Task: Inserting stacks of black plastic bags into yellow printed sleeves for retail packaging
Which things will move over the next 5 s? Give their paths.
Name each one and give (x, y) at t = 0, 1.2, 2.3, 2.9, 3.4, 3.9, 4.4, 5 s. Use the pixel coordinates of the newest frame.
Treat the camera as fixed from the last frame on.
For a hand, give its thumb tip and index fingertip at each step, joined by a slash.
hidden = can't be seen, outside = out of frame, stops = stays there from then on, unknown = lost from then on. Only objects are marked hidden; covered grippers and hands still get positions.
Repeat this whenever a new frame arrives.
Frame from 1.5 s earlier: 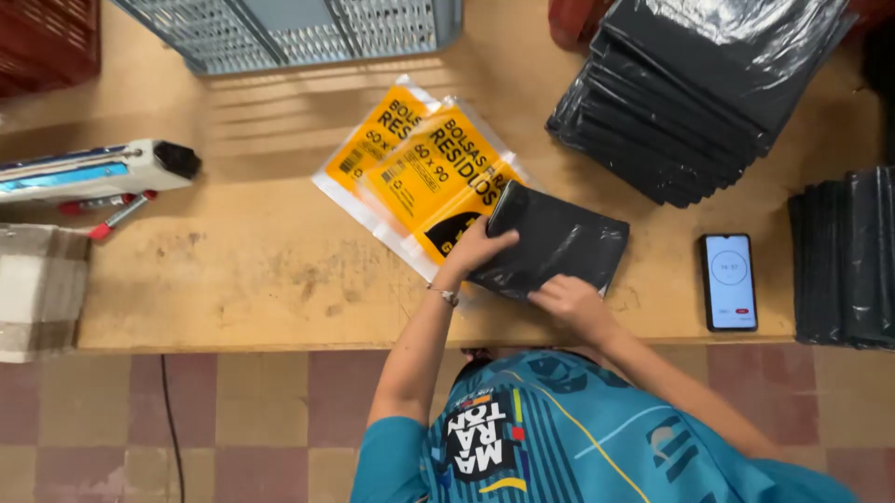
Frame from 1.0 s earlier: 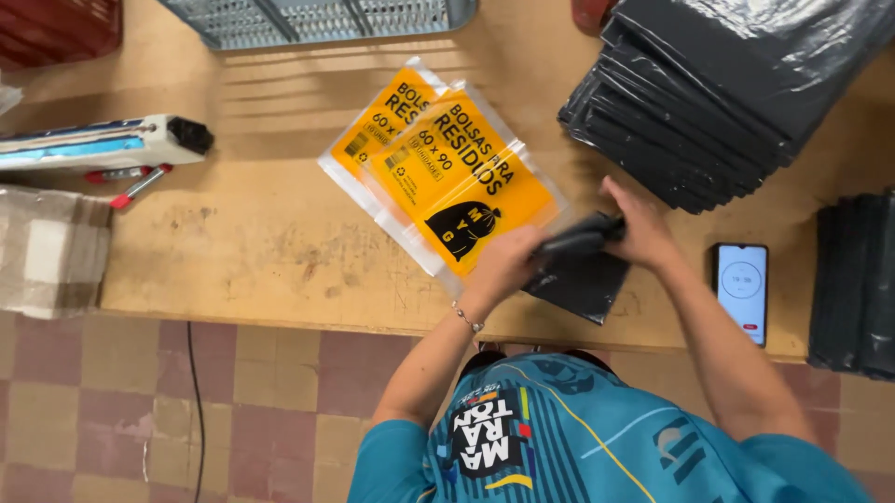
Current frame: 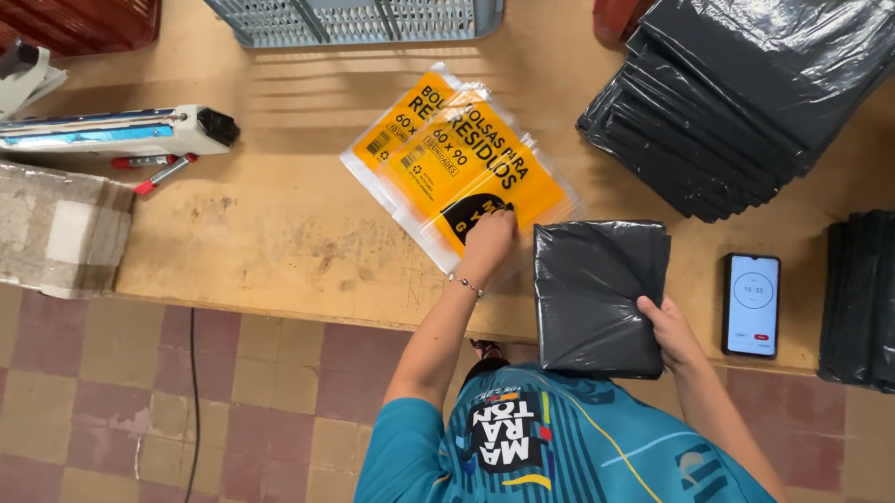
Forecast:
folded black bag stack: (600, 298) (590, 285) (551, 292) (519, 285) (519, 274) (447, 205) (256, 234) (274, 244)
folded black bag stack: hidden hidden hidden hidden hidden hidden (753, 85) (648, 186)
yellow printed sleeve: (477, 177) (472, 175) (477, 180) (466, 170) (515, 256) (448, 194) (260, 230) (279, 240)
yellow printed sleeve: hidden hidden hidden hidden (425, 232) (425, 232) (425, 232) (462, 191)
left hand: (513, 230)/(511, 232) (509, 230)/(506, 223) (517, 228)/(515, 226) (470, 247)/(471, 236) (467, 341)/(468, 332) (377, 233)/(374, 230) (285, 251)/(282, 255) (500, 269)/(504, 240)
right hand: (637, 293)/(636, 294) (627, 284)/(625, 280) (580, 282)/(576, 276) (541, 203)/(550, 200) (582, 310)/(593, 321) (521, 211)/(517, 203) (764, 92)/(754, 87) (612, 263)/(600, 241)

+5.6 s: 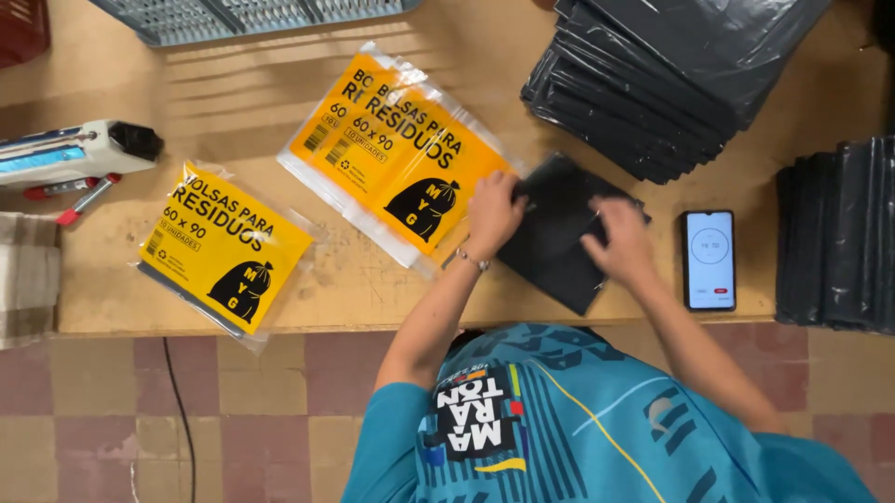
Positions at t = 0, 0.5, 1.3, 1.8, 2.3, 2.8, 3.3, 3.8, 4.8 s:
folded black bag stack: (566, 232) (587, 235) (551, 247) (495, 265) (481, 256) (487, 257) (453, 225) (198, 218) (214, 239)
folded black bag stack: hidden hidden hidden hidden hidden hidden hidden (701, 21) (628, 106)
yellow printed sleeve: (408, 170) (422, 166) (416, 159) (419, 166) (407, 162) (461, 213) (452, 196) (200, 200) (217, 233)
yellow printed sleeve: hidden hidden hidden hidden hidden hidden (383, 263) (383, 263) (396, 173)
left hand: (526, 201)/(517, 189) (474, 235)/(458, 214) (459, 210)/(445, 194) (467, 208)/(460, 206) (409, 262)/(400, 264) (455, 317)/(451, 308) (483, 298)/(416, 242) (147, 262)/(163, 249) (425, 193)/(447, 191)
right hand: (584, 237)/(590, 202) (625, 219)/(628, 224) (589, 236)/(591, 236) (508, 232)/(505, 222) (492, 166)/(499, 162) (540, 238)/(551, 230) (481, 202)/(491, 185) (662, 85)/(675, 39) (588, 211)/(565, 200)

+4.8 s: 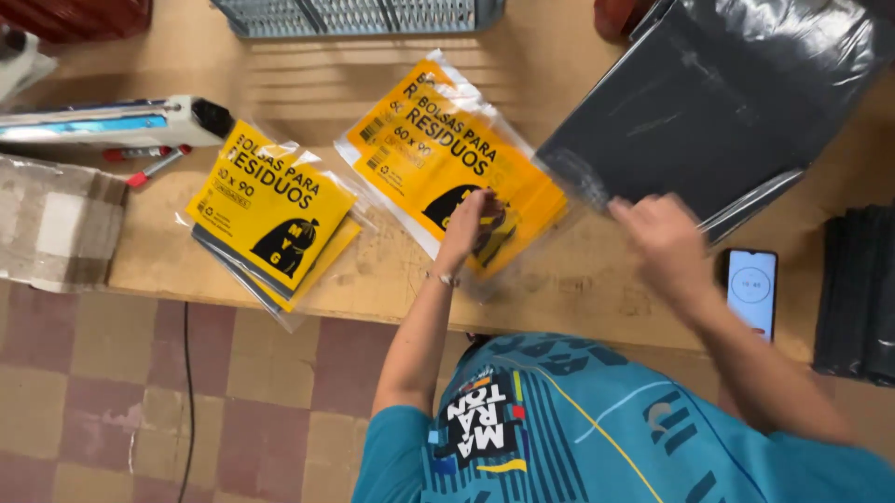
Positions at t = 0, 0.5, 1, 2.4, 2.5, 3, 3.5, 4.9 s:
folded black bag stack: (692, 126) (595, 255) (604, 253) (584, 262) (581, 260) (537, 271) (511, 268) (249, 207)
yellow printed sleeve: (454, 165) (443, 168) (450, 170) (446, 165) (446, 165) (450, 164) (457, 164) (255, 199)
left hand: (475, 190)/(494, 192) (560, 232)/(565, 219) (511, 221)/(500, 218) (489, 206)/(486, 206) (495, 213)/(487, 207) (492, 203)/(488, 202) (449, 237)/(448, 226) (296, 233)/(299, 227)
right hand: (638, 223)/(616, 210) (611, 231)/(611, 203) (636, 253)/(640, 261) (620, 255)/(621, 255) (618, 255)/(621, 256) (562, 258)/(561, 256) (537, 190)/(540, 195) (756, 92)/(748, 91)

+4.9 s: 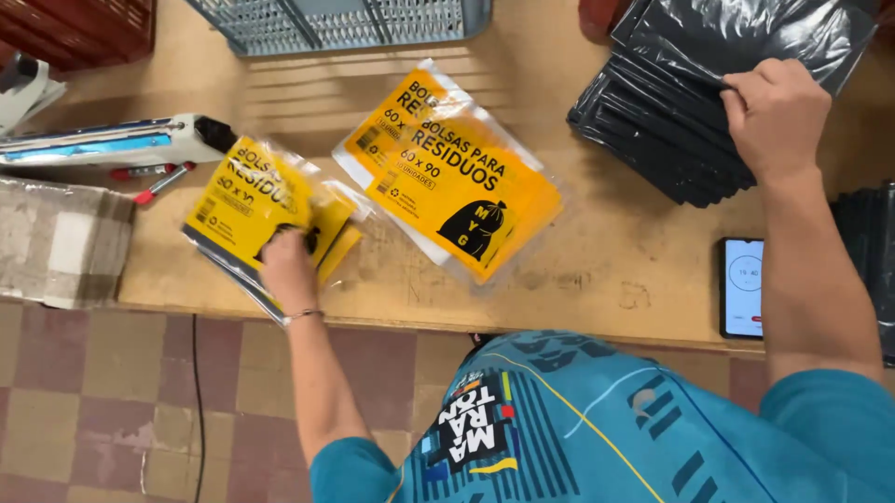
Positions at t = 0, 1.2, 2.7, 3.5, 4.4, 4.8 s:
folded black bag stack: (748, 42) (597, 263) (514, 264) (406, 207) (295, 166) (295, 166)
folded black bag stack: hidden hidden hidden (732, 51) (594, 234) (588, 253)
yellow printed sleeve: (459, 189) (450, 182) (463, 174) (408, 192) (295, 156) (295, 156)
yellow printed sleeve: hidden hidden hidden (486, 214) (460, 186) (448, 185)
left hand: (295, 242)/(298, 236) (502, 229)/(496, 225) (444, 268)/(438, 266) (332, 214)/(332, 206) (508, 258)/(507, 246) (506, 237)/(498, 231)
right hand: (732, 80)/(724, 79) (634, 262)/(652, 240) (540, 209)/(549, 210) (619, 142)/(621, 124) (583, 289)/(588, 284) (618, 254)/(657, 224)

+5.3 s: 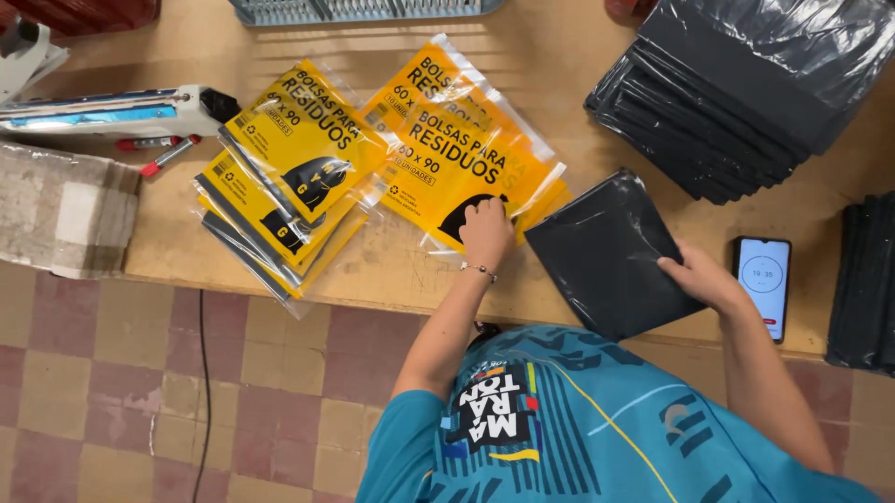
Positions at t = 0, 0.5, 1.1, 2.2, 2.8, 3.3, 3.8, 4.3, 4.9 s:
folded black bag stack: (615, 256) (616, 243) (562, 255) (525, 246) (342, 161) (275, 188) stops
folded black bag stack: hidden hidden hidden hidden (752, 35) (766, 41) (605, 229) (594, 247) (636, 261)
yellow printed sleeve: (450, 170) (453, 173) (457, 167) (519, 231) (333, 148) (281, 182) stops
yellow printed sleeve: hidden hidden hidden (465, 183) (465, 183) (465, 183) (467, 162) stops
left hand: (502, 214)/(498, 215) (509, 212)/(501, 217) (511, 210)/(501, 192) (483, 324)/(484, 313) (270, 183)/(285, 160) (385, 231)/(377, 218) (511, 240)/(502, 224) (507, 231)/(501, 218) (507, 207)/(500, 225)
right hand: (660, 258)/(652, 253) (671, 258)/(665, 246) (596, 257)/(591, 243) (588, 284)/(600, 299) (716, 115)/(716, 79) (762, 93)/(744, 82) (595, 284)/(595, 278) (616, 249)/(650, 235) (689, 271)/(682, 248)

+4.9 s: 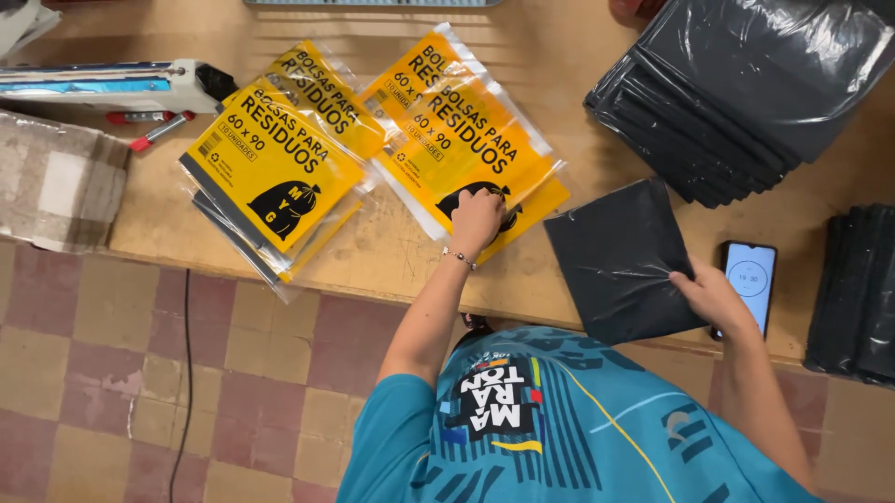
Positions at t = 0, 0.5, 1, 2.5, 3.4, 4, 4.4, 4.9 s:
folded black bag stack: (624, 261) (590, 238) (596, 248) (571, 254) (518, 253) (494, 212) (238, 134) (253, 171)
folded black bag stack: hidden hidden hidden hidden hidden hidden (774, 42) (701, 120)
yellow printed sleeve: (464, 154) (467, 156) (468, 152) (465, 149) (477, 165) (494, 198) (237, 123) (259, 164)
left hand: (501, 202)/(493, 219) (496, 201)/(500, 213) (502, 203)/(502, 214) (503, 195)/(494, 192) (459, 259)/(459, 245) (441, 230)/(448, 203) (220, 158)/(229, 150) (454, 210)/(440, 196)
right hand: (675, 274)/(670, 251) (632, 258)/(634, 241) (643, 263)/(645, 246) (610, 267)/(612, 258) (565, 206)/(569, 207) (545, 212)/(534, 212) (741, 105)/(749, 85) (629, 188)/(629, 196)

